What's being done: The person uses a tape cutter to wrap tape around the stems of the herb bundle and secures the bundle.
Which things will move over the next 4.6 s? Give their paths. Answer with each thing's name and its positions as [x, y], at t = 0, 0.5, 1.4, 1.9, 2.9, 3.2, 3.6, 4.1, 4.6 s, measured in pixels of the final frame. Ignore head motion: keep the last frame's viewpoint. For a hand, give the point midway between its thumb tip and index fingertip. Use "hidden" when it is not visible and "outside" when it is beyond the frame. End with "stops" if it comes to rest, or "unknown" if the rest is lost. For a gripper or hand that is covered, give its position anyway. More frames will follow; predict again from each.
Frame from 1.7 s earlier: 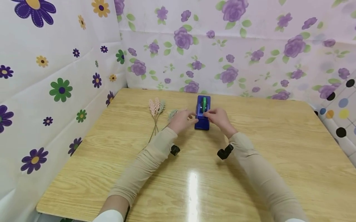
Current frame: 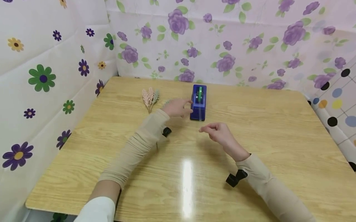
bundle of pink and green herb sprigs: [150, 104] [153, 122] [150, 116] [153, 116] [165, 124] [162, 123] [162, 125] [163, 129] [162, 132]
left hand: [190, 107] [163, 104] [154, 110] [152, 117] [170, 129] [183, 128] [182, 132] [194, 134] [194, 135]
right hand: [199, 129] [196, 130] [196, 129] [197, 129] [208, 112] [207, 109] [209, 111] [207, 112] [200, 120]

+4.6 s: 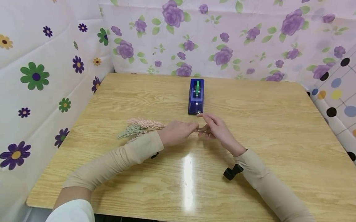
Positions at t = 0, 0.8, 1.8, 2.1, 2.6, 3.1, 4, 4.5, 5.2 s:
left hand: [192, 130] [194, 132] [200, 128] [199, 129] [188, 133] [188, 127] [189, 128] [194, 123] [194, 123]
right hand: [198, 115] [214, 105] [200, 111] [198, 116] [204, 117] [200, 116] [196, 123] stops

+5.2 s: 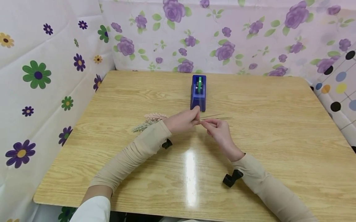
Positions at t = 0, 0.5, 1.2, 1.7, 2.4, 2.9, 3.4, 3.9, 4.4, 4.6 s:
bundle of pink and green herb sprigs: [158, 120] [157, 119] [159, 115] [157, 113] [159, 113] [156, 113] [154, 115] [156, 111] stops
left hand: [197, 120] [196, 116] [196, 111] [194, 113] [193, 114] [192, 118] [191, 119] [191, 119] stops
right hand: [199, 121] [200, 121] [201, 116] [199, 114] [205, 115] [205, 120] [206, 120] [206, 117] stops

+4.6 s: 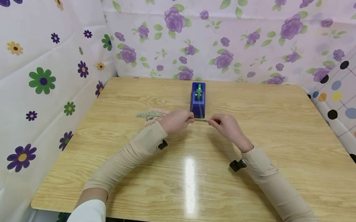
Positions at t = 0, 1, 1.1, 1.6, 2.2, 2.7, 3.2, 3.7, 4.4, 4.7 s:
bundle of pink and green herb sprigs: [158, 116] [158, 116] [158, 116] [158, 114] [158, 112] [159, 113] [159, 112] [157, 111] [158, 106] [158, 106]
left hand: [192, 121] [191, 118] [191, 118] [190, 118] [190, 117] [190, 116] [190, 115] [190, 115] [190, 112] [189, 112]
right hand: [206, 122] [205, 120] [205, 120] [205, 119] [204, 117] [204, 118] [204, 115] [203, 114] stops

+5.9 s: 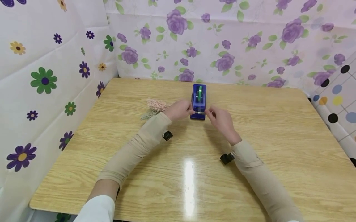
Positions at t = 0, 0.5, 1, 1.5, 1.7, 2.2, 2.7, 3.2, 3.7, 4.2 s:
bundle of pink and green herb sprigs: [160, 109] [158, 110] [157, 108] [156, 111] [158, 107] [160, 107] [159, 110] [154, 114] [152, 119] [157, 113]
left hand: [190, 113] [191, 117] [190, 115] [190, 115] [190, 114] [192, 112] [191, 114] [189, 121] stops
right hand: [204, 114] [205, 117] [204, 115] [203, 114] [203, 113] [203, 112] [203, 113] [204, 121] stops

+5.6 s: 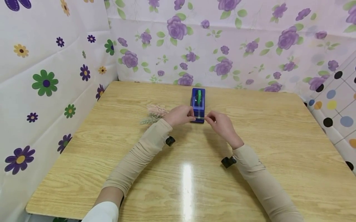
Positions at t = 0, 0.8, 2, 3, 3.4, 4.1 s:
right hand: [203, 119] [203, 118] [202, 115] [204, 127] stops

